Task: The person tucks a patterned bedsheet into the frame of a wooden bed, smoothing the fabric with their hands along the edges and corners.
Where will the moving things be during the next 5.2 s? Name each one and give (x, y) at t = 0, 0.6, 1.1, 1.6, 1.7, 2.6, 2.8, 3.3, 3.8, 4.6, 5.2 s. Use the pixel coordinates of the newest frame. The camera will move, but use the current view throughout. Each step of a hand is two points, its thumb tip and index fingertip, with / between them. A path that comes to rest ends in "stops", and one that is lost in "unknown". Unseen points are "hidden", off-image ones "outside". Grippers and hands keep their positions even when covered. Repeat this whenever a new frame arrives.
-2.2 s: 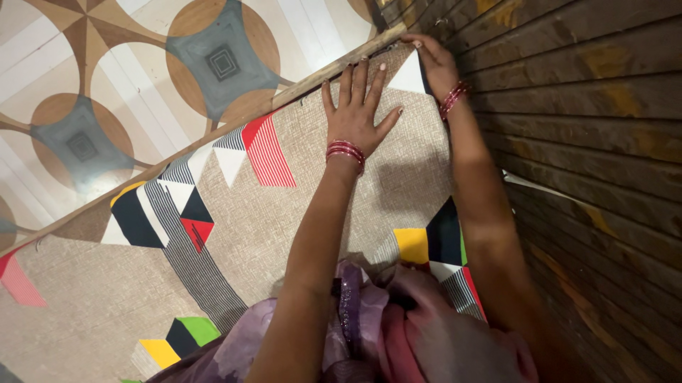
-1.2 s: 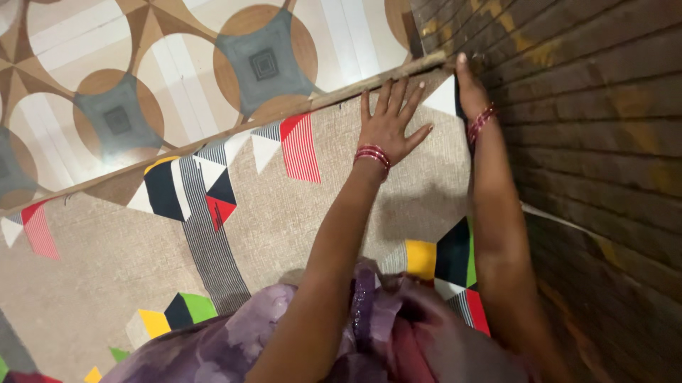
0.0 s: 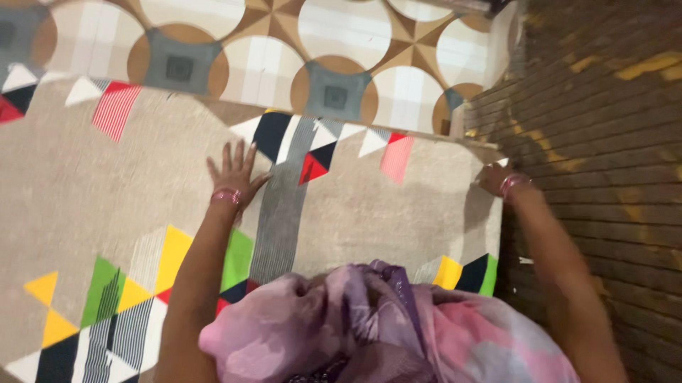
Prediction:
left hand: (269, 175)/(254, 145) (250, 156)/(238, 133) (240, 164)/(222, 144) (135, 158)/(98, 159) (138, 162)/(102, 163) (195, 172)/(182, 176) (189, 163)/(173, 164) (168, 156)/(145, 155) (141, 144)/(111, 151) outside unknown
right hand: (480, 183)/(482, 178) (272, 126)/(273, 112) (251, 122)/(265, 119) (271, 140)/(275, 124) (273, 141)/(278, 125) (108, 107)/(118, 84) (115, 106)/(129, 85) (130, 106)/(138, 86) (128, 105)/(140, 87) (209, 30)/(208, 30) outside

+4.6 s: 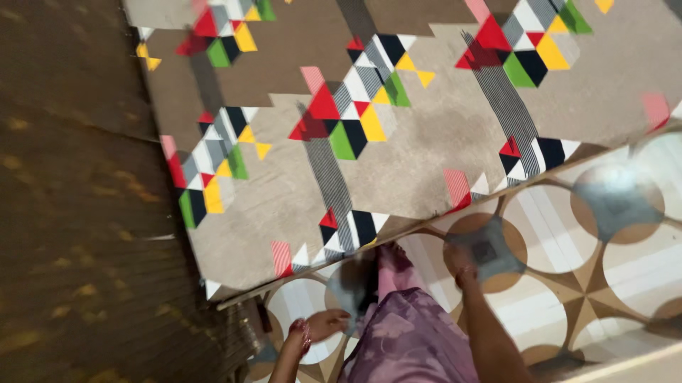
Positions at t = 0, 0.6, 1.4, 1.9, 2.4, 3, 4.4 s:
beige bedsheet with colorful geometric pattern: (373, 117) (373, 117) (373, 117) (373, 117) (318, 182) (323, 192) (315, 185)
left hand: (346, 323)/(349, 314) outside outside (187, 299)/(193, 298) (260, 287)/(258, 284) (273, 283)/(276, 282) (227, 312)/(241, 311)
right hand: (439, 248)/(445, 252) (424, 266)/(426, 259) (376, 230)/(375, 223) (338, 275)/(334, 275) (315, 254)/(315, 250) (333, 271)/(333, 274) (314, 258)/(314, 256)

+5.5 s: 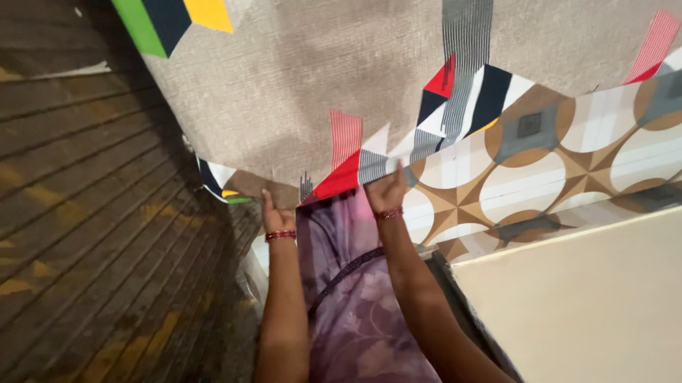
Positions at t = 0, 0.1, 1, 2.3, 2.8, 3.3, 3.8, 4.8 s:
beige bedsheet with colorful geometric pattern: (373, 85) (361, 90) (328, 73) (372, 1) outside outside outside outside
left hand: (264, 189)/(270, 181) (258, 191)/(263, 183) (281, 179)/(284, 180) (353, 171)/(353, 166) (436, 142)/(441, 141) (435, 144)/(426, 150) (462, 131)/(464, 135) (566, 128)/(567, 123)
right hand: (401, 161)/(384, 148) (437, 148)/(420, 130) (487, 150)/(478, 141) (538, 148)/(529, 136) (543, 149)/(532, 135) (592, 111)/(573, 95) (597, 134)/(584, 123) (637, 123)/(624, 122)

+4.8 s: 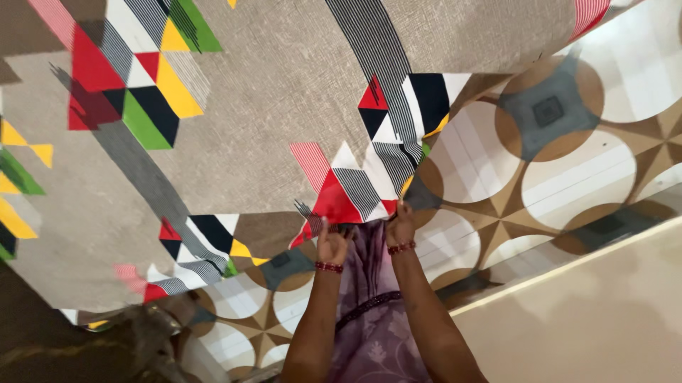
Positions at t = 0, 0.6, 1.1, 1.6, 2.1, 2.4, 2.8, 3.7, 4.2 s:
beige bedsheet with colorful geometric pattern: (250, 128) (306, 125) (340, 118) (394, 87) (399, 77) (402, 77) (402, 77) (435, 65) (479, 39)
left hand: (323, 222)/(334, 214) (354, 206)/(359, 202) (395, 193)/(401, 188) (451, 166)/(449, 164) (445, 163)/(444, 158) (475, 155)/(475, 144) (458, 153)/(462, 149) (485, 140)/(483, 135) (542, 114)/(537, 111)
right hand: (402, 197)/(399, 197) (445, 160)/(435, 151) (459, 129)/(447, 124) (487, 132)/(474, 131) (506, 113)/(489, 109) (528, 98)/(504, 98) (566, 92)/(545, 88) (627, 79)/(623, 71) outside

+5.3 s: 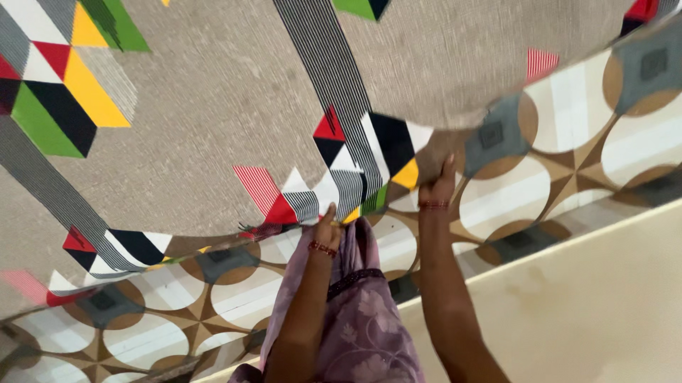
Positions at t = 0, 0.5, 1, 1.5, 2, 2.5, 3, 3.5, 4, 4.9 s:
beige bedsheet with colorful geometric pattern: (266, 122) (291, 104) (347, 89) (378, 89) (389, 81) (385, 65) (381, 40) (413, 26) outside outside
left hand: (333, 203)/(337, 198) (385, 188)/(391, 188) (380, 183)/(384, 181) (446, 177)/(448, 170) (481, 167)/(485, 163) (490, 159)/(491, 158) (507, 136)/(496, 140) (580, 99)/(564, 114) (568, 95)/(553, 100) (646, 37)/(632, 47)
right hand: (454, 157)/(445, 145) (459, 149)/(445, 139) (521, 139)/(503, 131) (571, 83)/(540, 78) (596, 124)/(572, 120) (660, 49)/(639, 40) (648, 65)/(615, 62) (657, 64)/(628, 56) outside outside

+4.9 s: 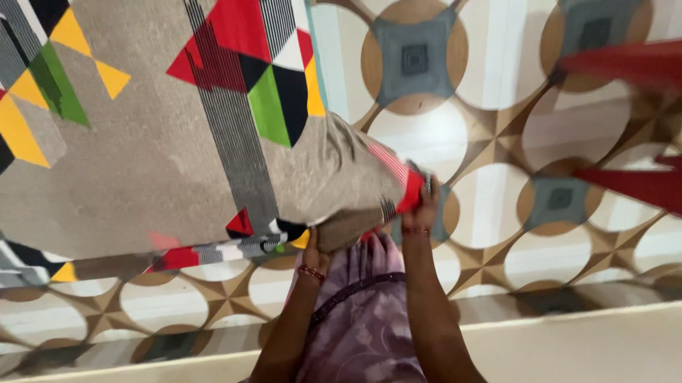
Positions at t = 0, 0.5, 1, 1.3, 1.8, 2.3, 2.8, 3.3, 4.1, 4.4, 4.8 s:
beige bedsheet with colorful geometric pattern: (176, 138) (194, 151) (221, 145) (233, 152) (226, 142) (227, 101) (241, 59) (223, 23) outside outside outside
left hand: (311, 223)/(323, 221) (381, 202)/(391, 208) (392, 191)/(394, 198) (405, 204)/(391, 223) (375, 168)/(372, 174) (393, 27)/(384, 35) outside outside outside outside outside
right hand: (422, 188)/(432, 174) (396, 228)/(388, 224) (387, 120)/(387, 110) (356, 27)/(357, 26) outside outside outside outside outside outside outside

